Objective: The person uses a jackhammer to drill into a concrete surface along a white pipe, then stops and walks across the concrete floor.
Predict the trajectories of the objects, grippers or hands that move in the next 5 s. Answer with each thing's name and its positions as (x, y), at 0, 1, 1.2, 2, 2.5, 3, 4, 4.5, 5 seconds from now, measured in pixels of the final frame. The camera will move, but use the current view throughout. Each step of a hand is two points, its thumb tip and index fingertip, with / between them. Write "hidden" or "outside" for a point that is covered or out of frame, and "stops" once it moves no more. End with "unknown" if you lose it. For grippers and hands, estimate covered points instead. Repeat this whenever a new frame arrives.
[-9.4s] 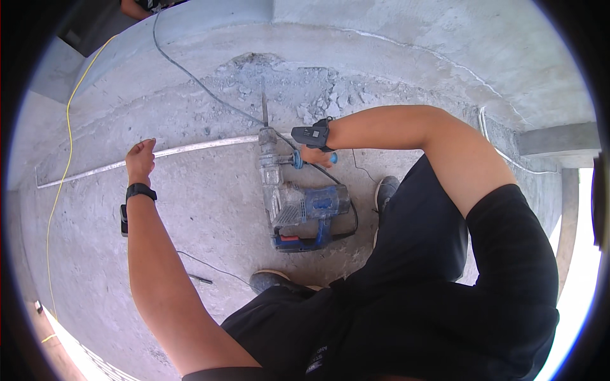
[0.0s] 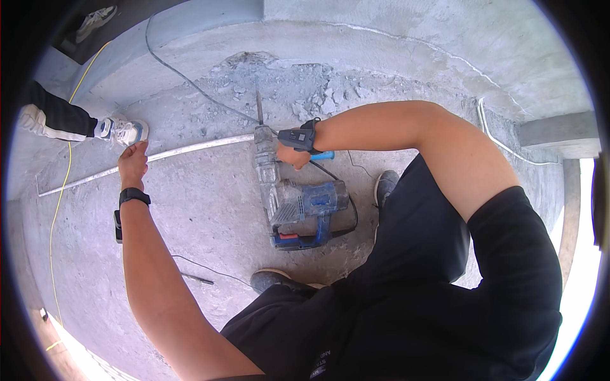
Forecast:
left hand: (146, 138)/(145, 141) (150, 151)/(147, 141) (151, 150)/(147, 140) (151, 147)/(146, 139) (152, 148)/(147, 141) (152, 148)/(147, 140) (151, 142)/(148, 140) (152, 144)/(149, 140) (152, 148)/(149, 140)

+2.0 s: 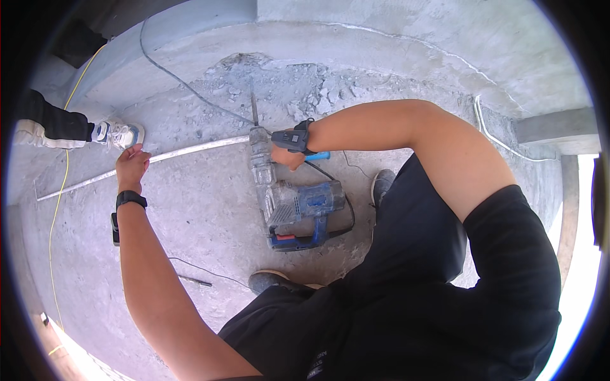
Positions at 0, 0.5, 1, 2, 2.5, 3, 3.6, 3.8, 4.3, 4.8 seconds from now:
left hand: (146, 151)/(141, 143) (147, 152)/(142, 145) (148, 152)/(142, 144) (146, 146)/(143, 144) (147, 149)/(144, 144) (147, 152)/(144, 144) (147, 152)/(144, 144) (147, 152)/(145, 146) (154, 155)/(151, 146) (158, 150)/(155, 143)

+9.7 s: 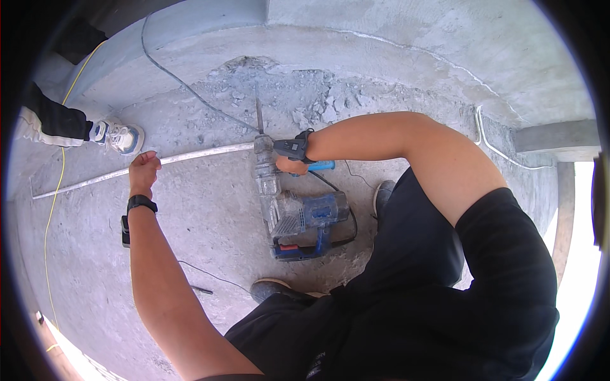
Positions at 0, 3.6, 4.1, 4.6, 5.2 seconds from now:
left hand: (156, 156)/(154, 150) (166, 169)/(162, 169) (164, 164)/(162, 158) stops

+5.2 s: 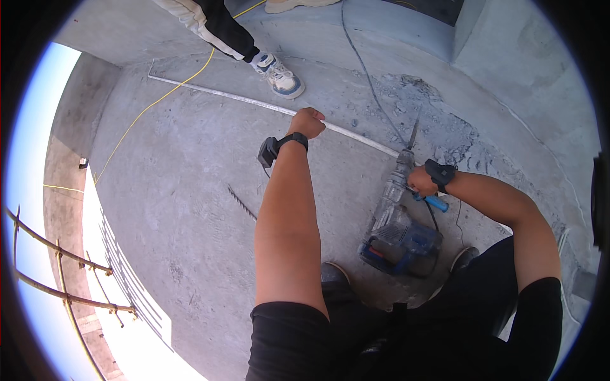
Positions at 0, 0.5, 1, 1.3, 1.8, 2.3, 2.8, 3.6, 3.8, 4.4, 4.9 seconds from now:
left hand: (321, 124)/(322, 119) (322, 123)/(322, 117) (323, 122)/(322, 117) (321, 122)/(321, 116) (324, 126)/(323, 120) (326, 117)/(325, 112) (325, 117)/(325, 113) (337, 109)/(334, 104) (328, 114)/(326, 108) stops

